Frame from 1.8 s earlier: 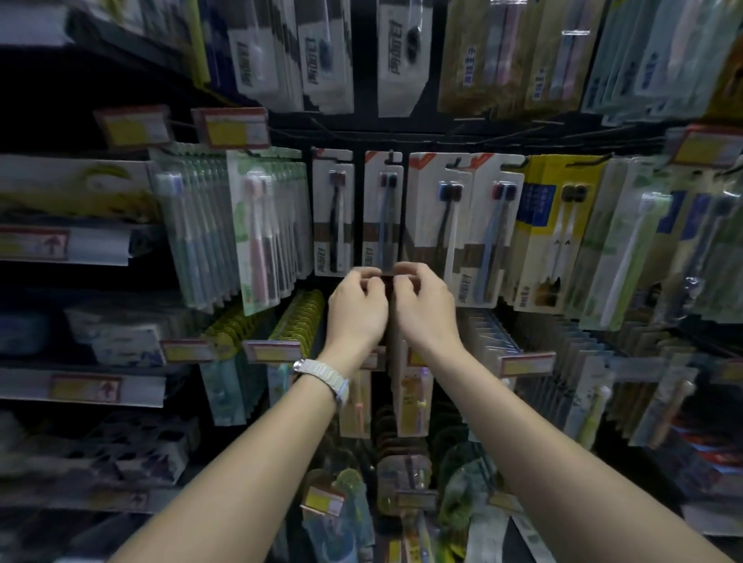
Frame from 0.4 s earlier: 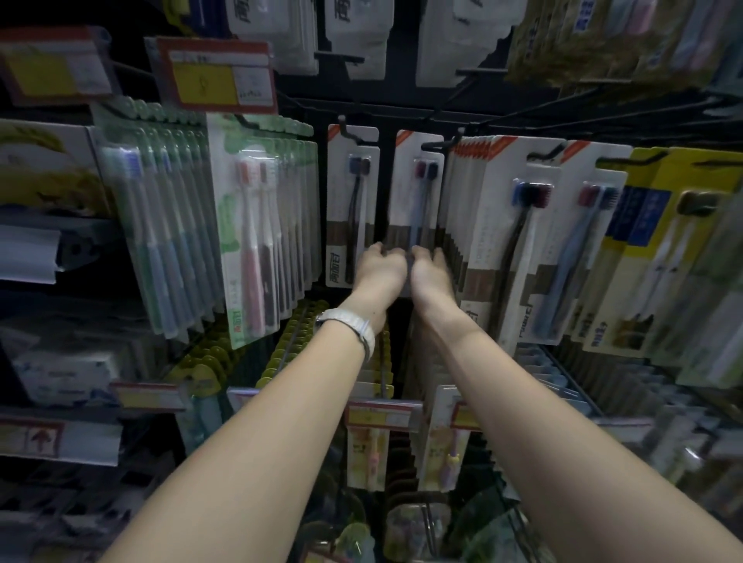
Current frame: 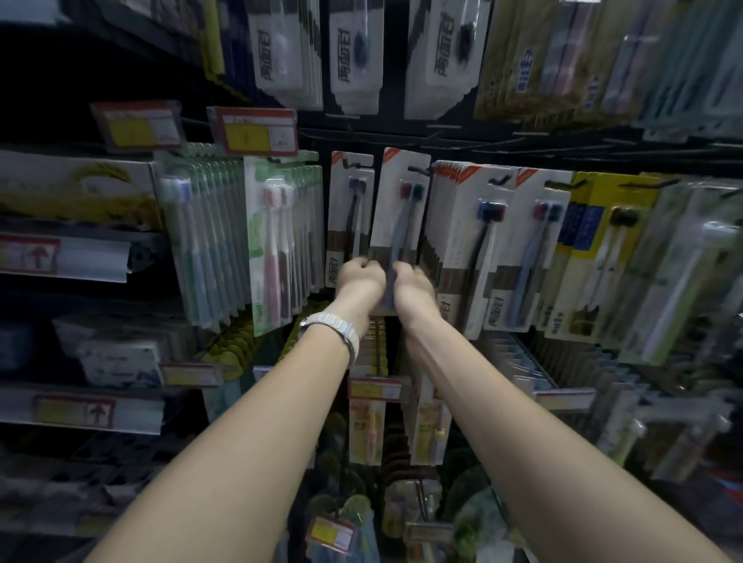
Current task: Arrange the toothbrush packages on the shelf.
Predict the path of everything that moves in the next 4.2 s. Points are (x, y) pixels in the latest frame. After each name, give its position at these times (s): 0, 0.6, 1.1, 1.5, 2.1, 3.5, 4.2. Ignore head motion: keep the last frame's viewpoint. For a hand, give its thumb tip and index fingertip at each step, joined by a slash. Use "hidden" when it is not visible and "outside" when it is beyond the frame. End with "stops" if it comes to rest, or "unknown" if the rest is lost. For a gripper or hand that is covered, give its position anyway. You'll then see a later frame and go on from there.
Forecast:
white twin pack of blue toothbrushes: (398, 230) (395, 253) (458, 261) (540, 277) (583, 286) (547, 257) (533, 249)
left hand: (373, 262)/(373, 261) (369, 295)/(377, 290) (414, 315)/(411, 300) (493, 323)/(495, 317) (543, 323)/(559, 327) (517, 295)/(512, 284) (532, 302)/(500, 281)
right hand: (393, 258)/(403, 265) (413, 289)/(414, 288) (466, 323)/(480, 305) (555, 334)/(562, 315) (599, 331)/(599, 319) (535, 304)/(569, 274) (524, 299)/(554, 271)

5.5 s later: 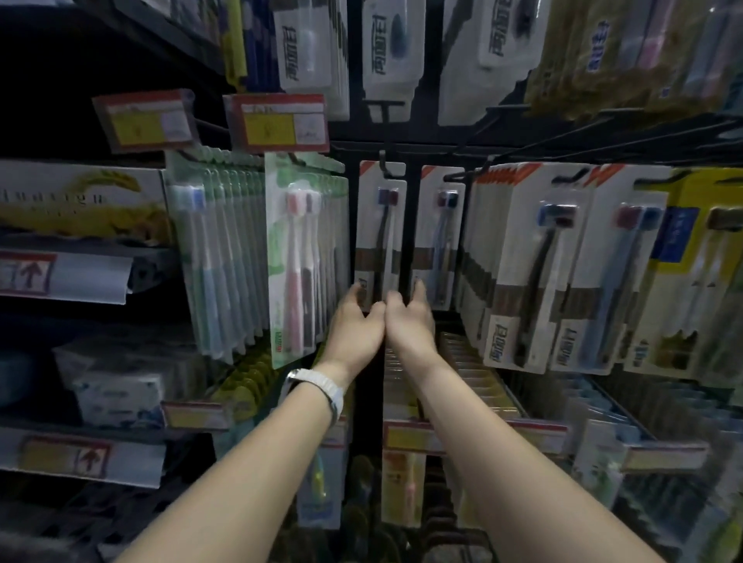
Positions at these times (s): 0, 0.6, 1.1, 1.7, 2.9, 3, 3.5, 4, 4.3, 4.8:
white twin pack of black and white toothbrushes: (380, 234) (376, 236) (381, 237) (379, 242) (380, 260) (378, 267) (386, 269) (508, 295) (590, 301) (591, 293)
left hand: (381, 298)/(358, 278) (374, 313)/(348, 289) (377, 295)/(341, 271) (364, 304)/(369, 292) (364, 290)/(379, 270) (365, 300)/(380, 278) (368, 319)/(395, 292) (478, 347)/(504, 310) (547, 333)/(587, 316) (560, 318)/(599, 306)
right hand: (394, 288)/(420, 276) (384, 301)/(400, 286) (385, 296)/(392, 287) (388, 302)/(386, 296) (396, 296)/(385, 300) (400, 310)/(388, 320) (429, 333)/(417, 347) (514, 364)/(573, 279) (607, 364)/(642, 282) (610, 345)/(638, 272)

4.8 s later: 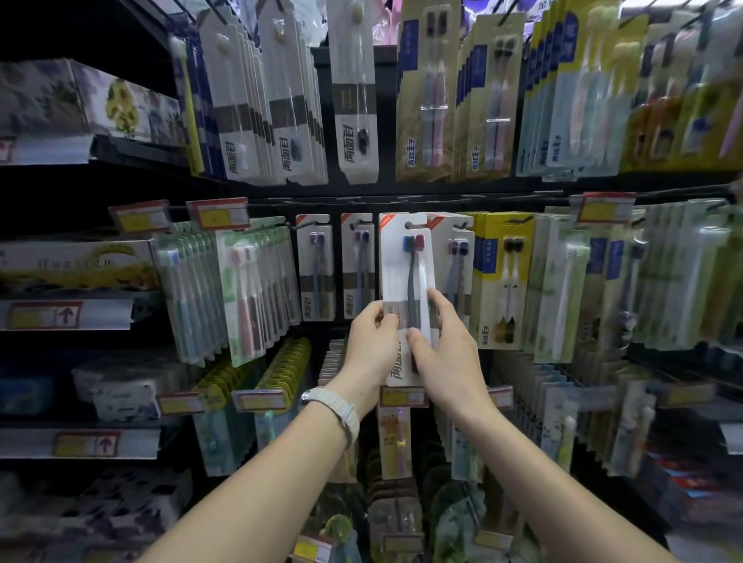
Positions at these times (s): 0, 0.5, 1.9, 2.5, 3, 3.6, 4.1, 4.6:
white twin pack of blue toothbrushes: (315, 267) (315, 267) (315, 267) (315, 267) (314, 257) (306, 280) (294, 296) (398, 296)
left hand: (391, 314)/(410, 306) (386, 314)/(393, 310) (331, 308)/(337, 302) (308, 292)/(300, 287) (310, 285)/(296, 281) (293, 305)/(299, 295) (279, 334)/(291, 317) (371, 319)/(382, 313)
right hand: (414, 327)/(433, 284) (401, 330)/(428, 290) (350, 322)/(343, 309) (319, 299)/(339, 285) (319, 290)/(336, 280) (321, 302)/(321, 297) (314, 329)/(306, 326) (414, 322)/(431, 294)

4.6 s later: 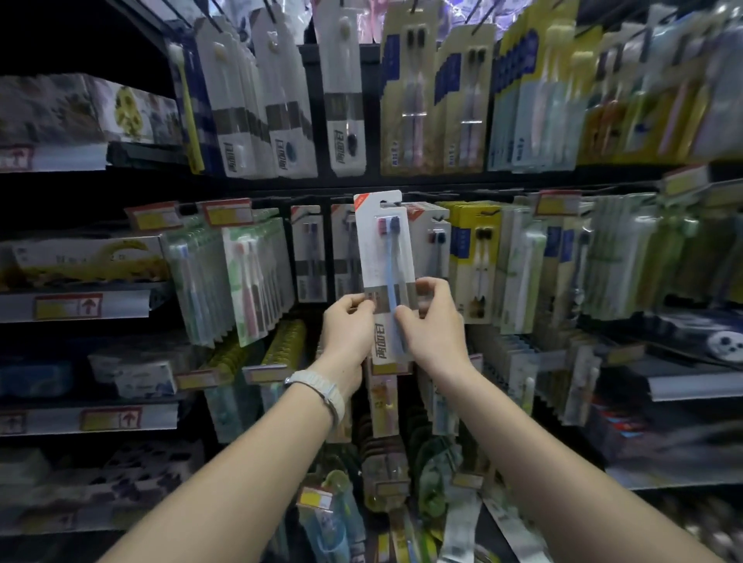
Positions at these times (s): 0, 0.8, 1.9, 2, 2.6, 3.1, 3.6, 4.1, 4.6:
white twin pack of blue toothbrushes: (388, 282) (446, 282) (432, 265) stops
left hand: (365, 302)/(374, 297) (428, 295)/(435, 289) (451, 297)/(433, 272) (453, 297)/(434, 271) (437, 291)/(435, 278) (307, 283)/(313, 278) (304, 269)/(298, 268) (310, 265)/(299, 261) (309, 274)/(307, 277)
right hand: (401, 303)/(415, 280) (464, 294)/(471, 276) (436, 298)/(454, 279) (437, 299)/(456, 274) (436, 294)/(449, 275) (322, 288)/(323, 275) (308, 274)/(329, 265) (319, 272)/(333, 262) (316, 272)/(316, 273)

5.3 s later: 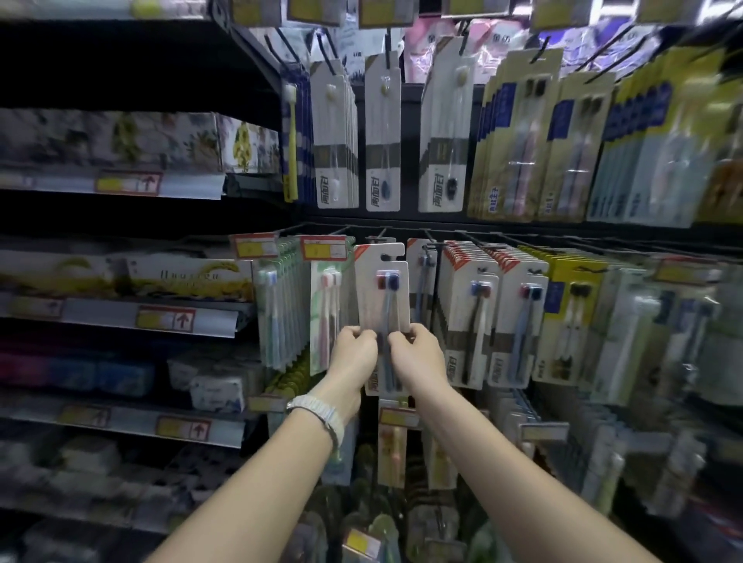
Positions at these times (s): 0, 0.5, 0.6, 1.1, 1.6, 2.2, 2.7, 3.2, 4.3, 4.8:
white twin pack of blue toothbrushes: (384, 319) (481, 342) (505, 344) (545, 342) (535, 342) (530, 327) (523, 321) (523, 322) (523, 328) (523, 328)
left hand: (369, 335)/(371, 330) (465, 351)/(481, 356) (486, 353)/(505, 358) (525, 351)/(545, 349) (518, 348)/(539, 348) (558, 335)/(549, 297) (556, 323)/(535, 293) (557, 319)/(536, 293) (388, 315)/(394, 311) (402, 301)/(399, 298)
right hand: (395, 332)/(390, 329) (494, 358)/(504, 342) (520, 359)/(528, 343) (561, 347)/(564, 334) (553, 347)/(555, 333) (529, 340)/(559, 297) (521, 328)/(551, 290) (524, 330)/(553, 289) (404, 315)/(408, 297) (408, 305)/(433, 298)

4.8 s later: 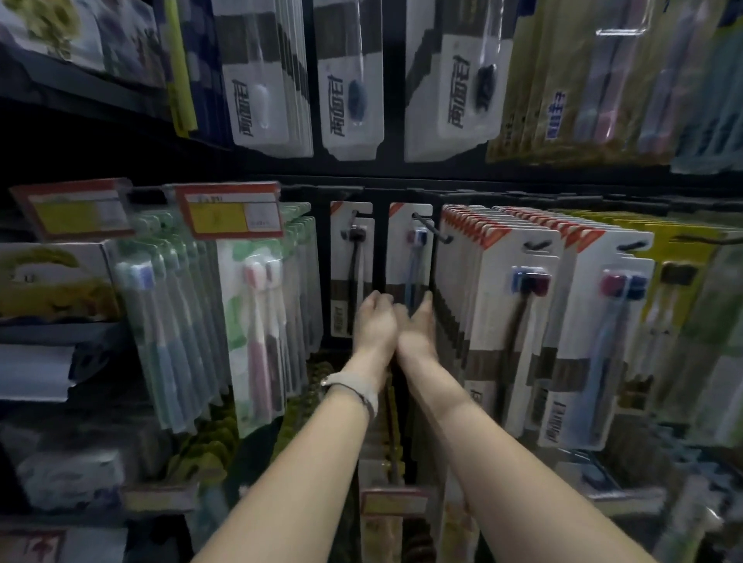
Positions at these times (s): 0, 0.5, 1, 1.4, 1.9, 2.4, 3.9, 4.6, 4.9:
white twin pack of blue toothbrushes: (409, 265) (407, 266) (403, 281) (403, 321) (522, 394) (696, 411) (627, 341) stops
left hand: (386, 297)/(380, 291) (394, 300)/(383, 285) (385, 313)/(390, 311) (379, 353)/(391, 354) (473, 422)/(514, 431) (635, 424)/(694, 475) (613, 361)/(648, 279) (588, 343)/(628, 257) (587, 346)/(612, 252)
right hand: (396, 301)/(429, 288) (402, 307)/(430, 292) (407, 326)/(434, 306) (428, 372)/(449, 341) (561, 462)/(567, 404) (720, 426)/(700, 407) (611, 372)/(656, 298) (613, 372)/(659, 315) (613, 369)/(671, 284)

